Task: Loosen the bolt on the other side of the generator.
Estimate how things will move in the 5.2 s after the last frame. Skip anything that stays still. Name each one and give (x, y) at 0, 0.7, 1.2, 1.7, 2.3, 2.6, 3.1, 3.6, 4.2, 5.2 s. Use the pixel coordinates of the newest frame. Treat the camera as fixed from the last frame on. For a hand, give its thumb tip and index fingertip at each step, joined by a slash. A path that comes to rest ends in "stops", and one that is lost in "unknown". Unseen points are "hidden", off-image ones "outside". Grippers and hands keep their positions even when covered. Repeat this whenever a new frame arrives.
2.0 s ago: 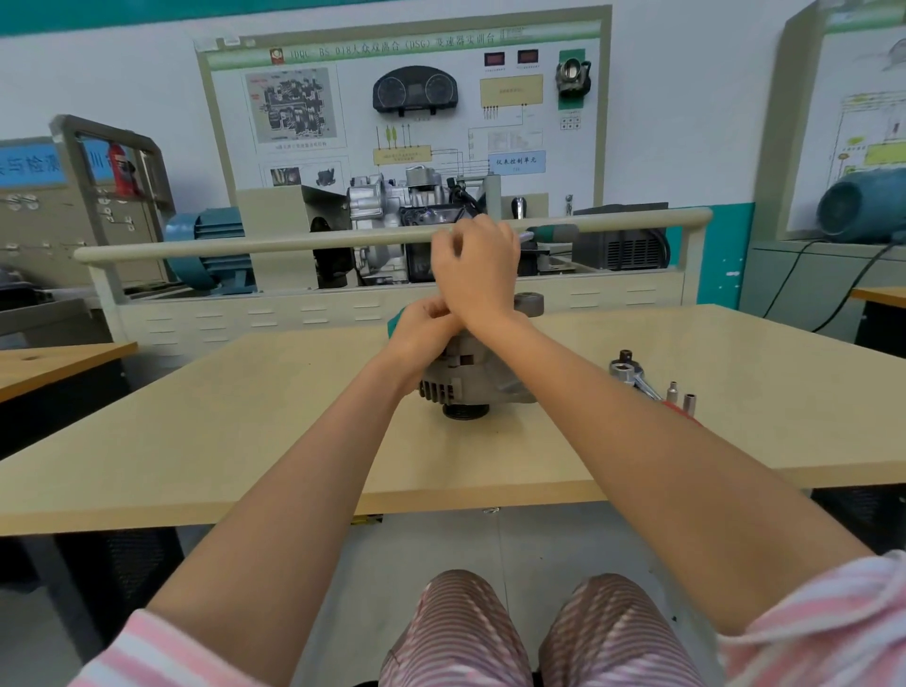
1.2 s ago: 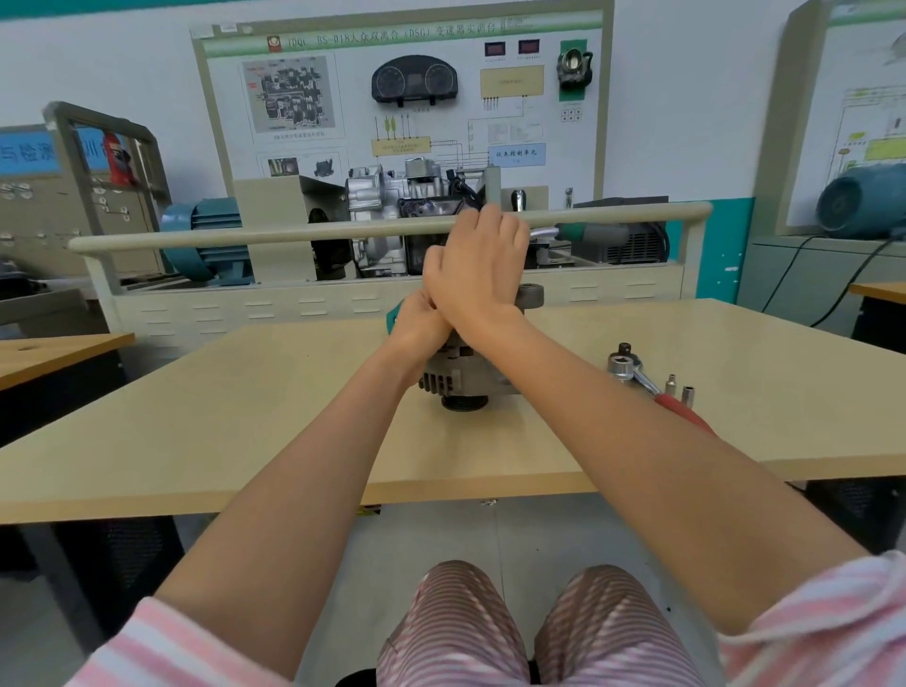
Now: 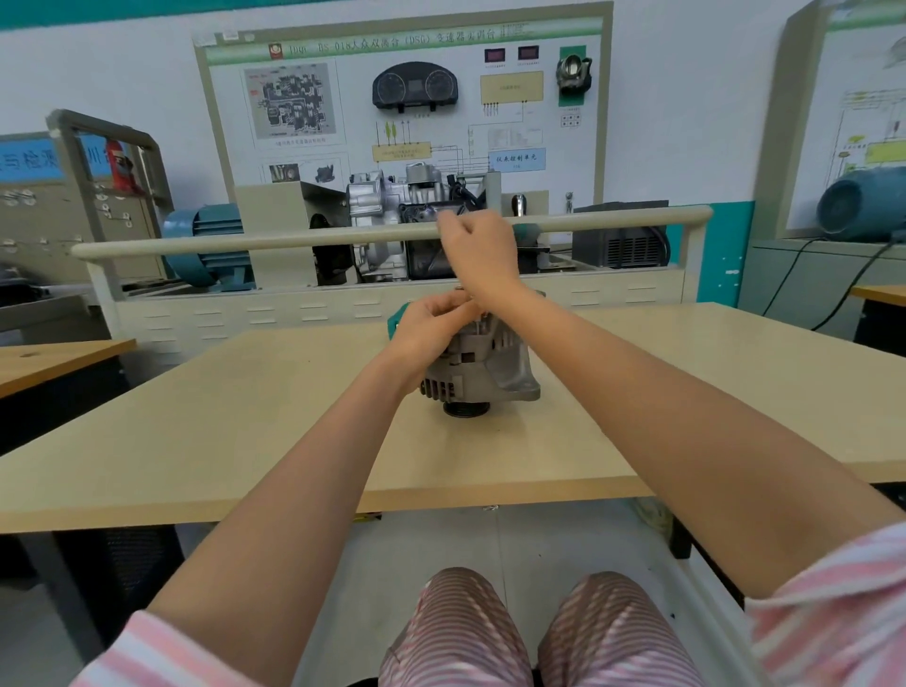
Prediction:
ratchet wrench with green and grey handle: (518, 231) (538, 232) (465, 240) (526, 229) (541, 232) (510, 221) (454, 237) (518, 228) (511, 224) (538, 232)
left hand: (481, 304)/(491, 302) (464, 317)/(472, 313) (484, 306)/(487, 301) (480, 312)/(488, 309) (462, 317)/(473, 312) (477, 310)/(488, 307) (482, 305)/(486, 300) (476, 309)/(487, 303) (471, 315)/(482, 313) (458, 308)/(466, 307)
right hand: (443, 214)/(456, 254) (436, 236)/(450, 255) (470, 204)/(470, 235) (449, 216)/(456, 260) (445, 240)/(453, 253) (443, 211)/(447, 259) (470, 204)/(454, 240) (449, 212)/(454, 255) (449, 219)/(447, 261) (435, 249)/(453, 250)

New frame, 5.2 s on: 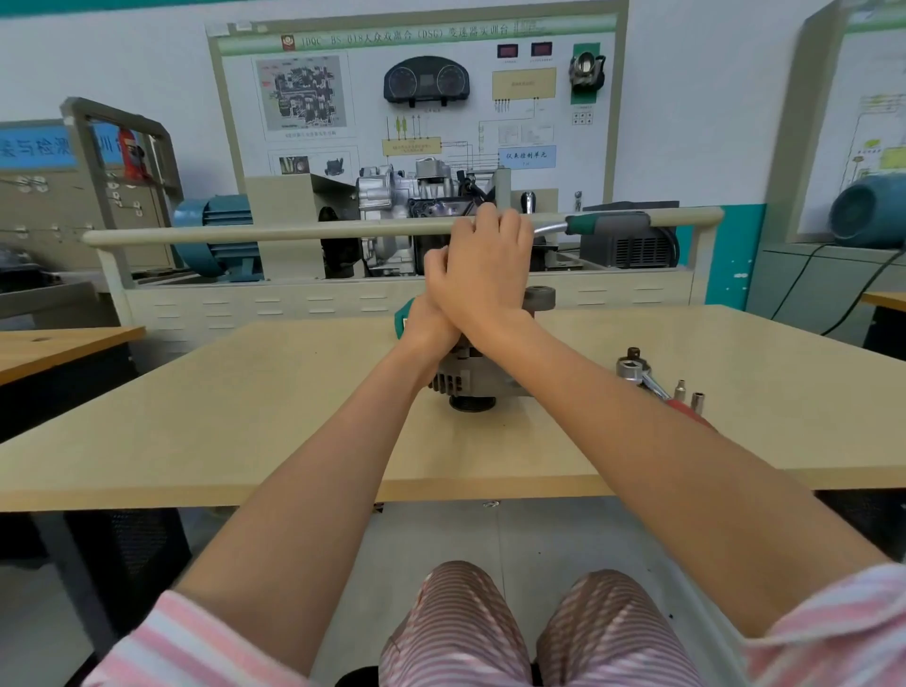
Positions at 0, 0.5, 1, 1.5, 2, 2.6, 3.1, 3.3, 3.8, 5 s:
ratchet wrench with green and grey handle: (549, 228) (476, 237) (530, 222) (542, 223) (484, 242) (545, 226) (485, 244) (541, 229) (482, 239) (481, 232)
left hand: (467, 303)/(475, 302) (496, 297)/(496, 293) (482, 306)/(493, 303) (471, 314)/(483, 309) (487, 298)/(492, 291) (472, 314)/(483, 309) (492, 298)/(494, 292) (481, 309)/(488, 305) (492, 294)/(496, 289) (488, 303)/(496, 299)
right hand: (446, 243)/(464, 245) (475, 194)/(483, 227) (453, 216)/(460, 259) (456, 233)/(463, 252) (470, 205)/(472, 239) (452, 237)/(463, 248) (472, 209)/(462, 248) (454, 243)/(467, 245) (473, 199)/(474, 235) (471, 202)/(460, 242)

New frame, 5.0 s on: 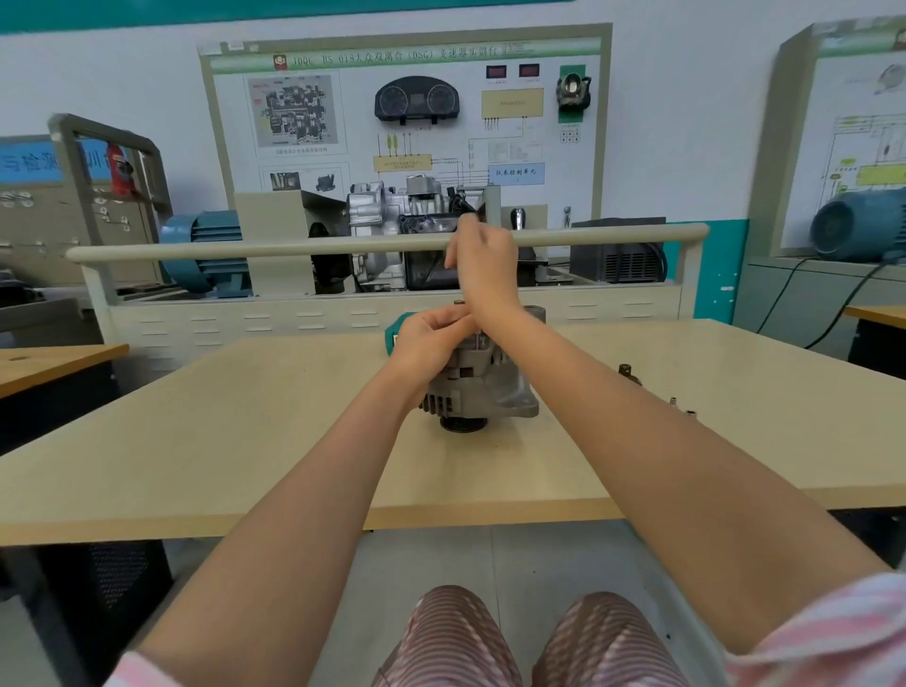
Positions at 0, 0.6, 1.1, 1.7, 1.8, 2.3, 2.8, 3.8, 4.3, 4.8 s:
ratchet wrench with green and grey handle: (470, 252) (469, 253) (538, 248) (522, 240) (539, 245) (465, 250) (531, 246) (484, 254) (522, 239) (476, 259)
right hand: (460, 222)/(449, 262) (479, 214)/(486, 237) (444, 251)/(452, 275) (448, 245)/(448, 271) (445, 252)/(451, 263) (454, 220)/(448, 258) (443, 243)/(449, 277) (460, 221)/(471, 260) (444, 239)/(449, 274) (470, 214)/(472, 247)

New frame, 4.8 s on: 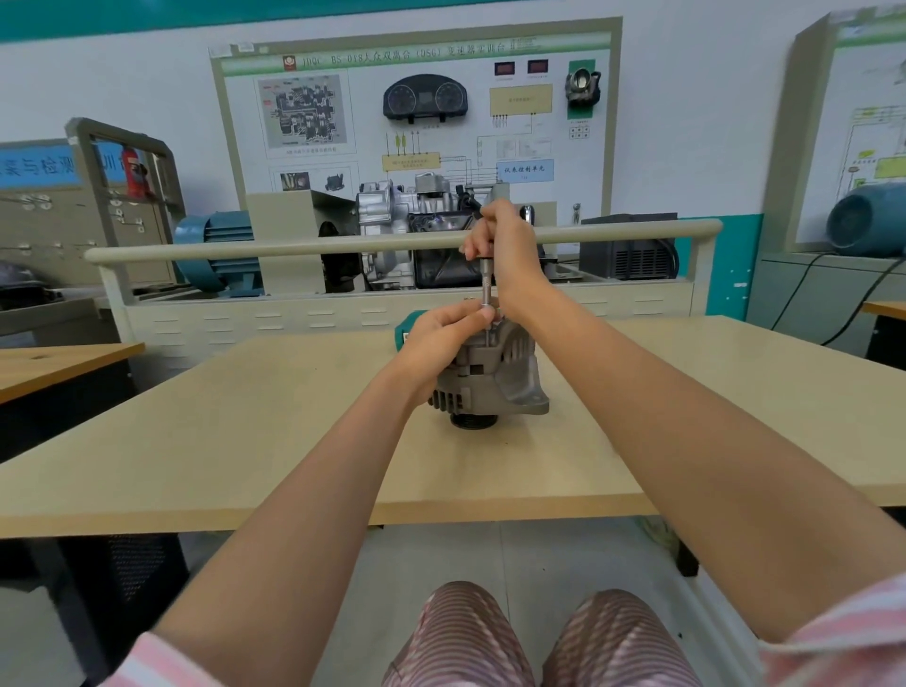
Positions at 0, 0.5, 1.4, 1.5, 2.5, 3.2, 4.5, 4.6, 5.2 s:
ratchet wrench with green and grey handle: (486, 256) (543, 244) (527, 240) (483, 255) (482, 257) (483, 254) (484, 255) (479, 255) (534, 235)
left hand: (490, 313)/(498, 306) (473, 328)/(483, 322) (484, 317)/(495, 316) (489, 312)/(492, 304) (491, 317)/(492, 310) (493, 313)/(492, 306) (490, 314)/(495, 308) (492, 314)/(496, 308) (475, 324)/(485, 322)
right hand: (480, 212)/(483, 245) (451, 247)/(462, 260) (456, 229)/(457, 272) (470, 217)/(469, 260) (462, 222)/(464, 263) (468, 215)/(469, 258) (454, 222)/(457, 270) (461, 217)/(460, 255) (443, 234)/(450, 273)

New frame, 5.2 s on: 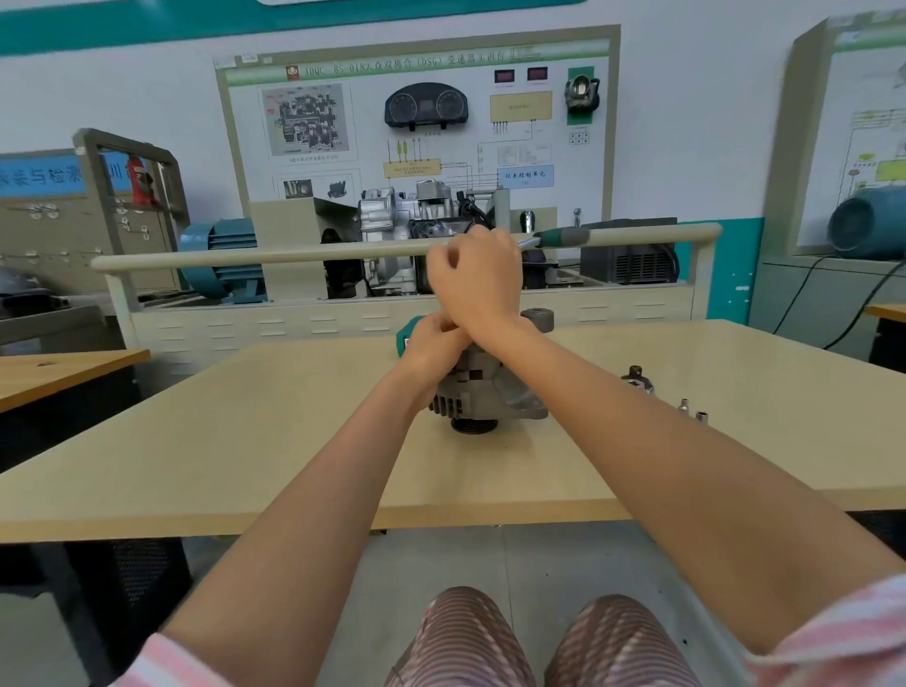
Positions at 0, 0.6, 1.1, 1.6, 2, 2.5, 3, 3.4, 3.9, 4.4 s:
ratchet wrench with green and grey handle: (532, 242) (546, 247) (486, 259) (489, 256) (521, 244) (485, 262) (549, 249) (478, 262) (533, 244) (522, 241)
left hand: (474, 329)/(485, 328) (465, 330)/(475, 330) (487, 324)/(495, 319) (487, 322)/(496, 316) (483, 328)/(492, 324) (492, 321)/(495, 313) (468, 324)/(478, 326) (488, 318)/(494, 314) (478, 326)/(491, 325) (482, 325)/(491, 323)
right hand: (442, 241)/(449, 280) (447, 266)/(466, 261) (459, 225)/(470, 263) (462, 229)/(473, 268) (456, 242)/(457, 280) (480, 219)/(474, 255) (443, 262)/(464, 264) (474, 221)/(458, 256) (445, 240)/(455, 284) (455, 252)/(461, 273)

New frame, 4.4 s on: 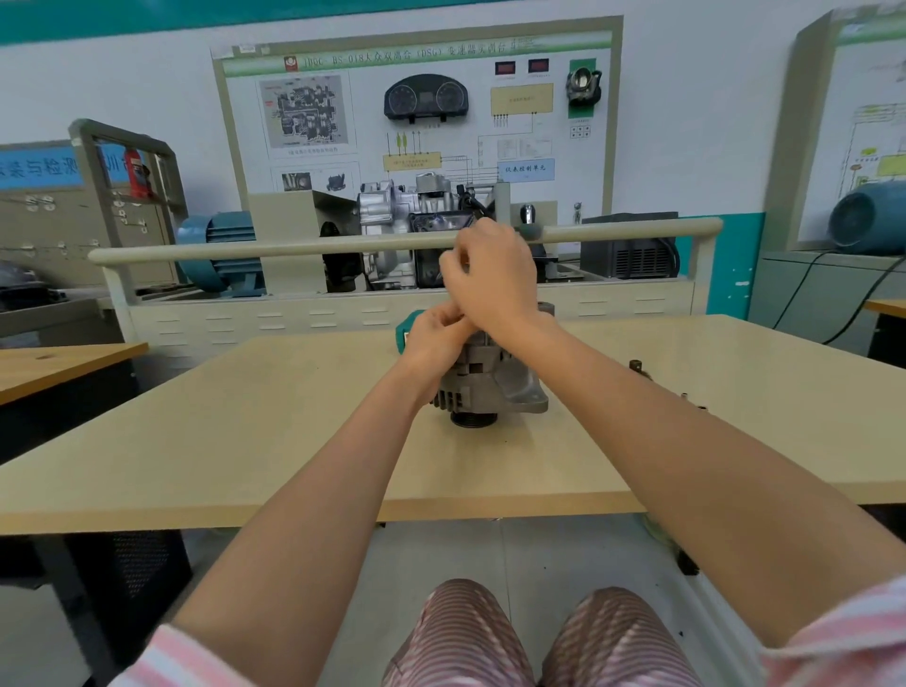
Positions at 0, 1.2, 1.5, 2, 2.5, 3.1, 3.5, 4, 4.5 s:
ratchet wrench with green and grey handle: (522, 234) (486, 256) (490, 255) (492, 264) (527, 235) (481, 258) (537, 234) (485, 255) (484, 250)
right hand: (455, 245)/(462, 266) (470, 214)/(464, 271) (460, 230)/(461, 275) (482, 217)/(477, 264) (448, 244)/(459, 271) (477, 206)/(463, 247) (447, 243)/(455, 263) (461, 232)/(457, 272) (468, 213)/(460, 263)

